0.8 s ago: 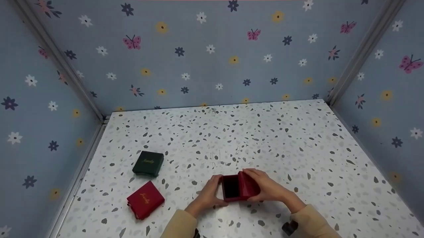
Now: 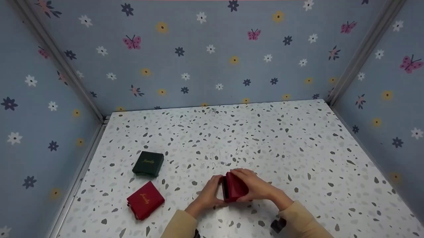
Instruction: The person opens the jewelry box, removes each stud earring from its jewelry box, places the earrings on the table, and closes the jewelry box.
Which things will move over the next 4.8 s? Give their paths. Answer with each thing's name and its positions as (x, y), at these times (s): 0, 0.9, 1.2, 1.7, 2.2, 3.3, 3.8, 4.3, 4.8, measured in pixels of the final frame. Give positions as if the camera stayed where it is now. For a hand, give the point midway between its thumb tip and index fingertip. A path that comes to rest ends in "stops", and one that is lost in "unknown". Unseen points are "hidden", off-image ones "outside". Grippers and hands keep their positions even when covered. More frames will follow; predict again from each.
right hand: (229, 182) (224, 182) (223, 183) (223, 183) (223, 184) (223, 184) (225, 180) (232, 176) (238, 175)

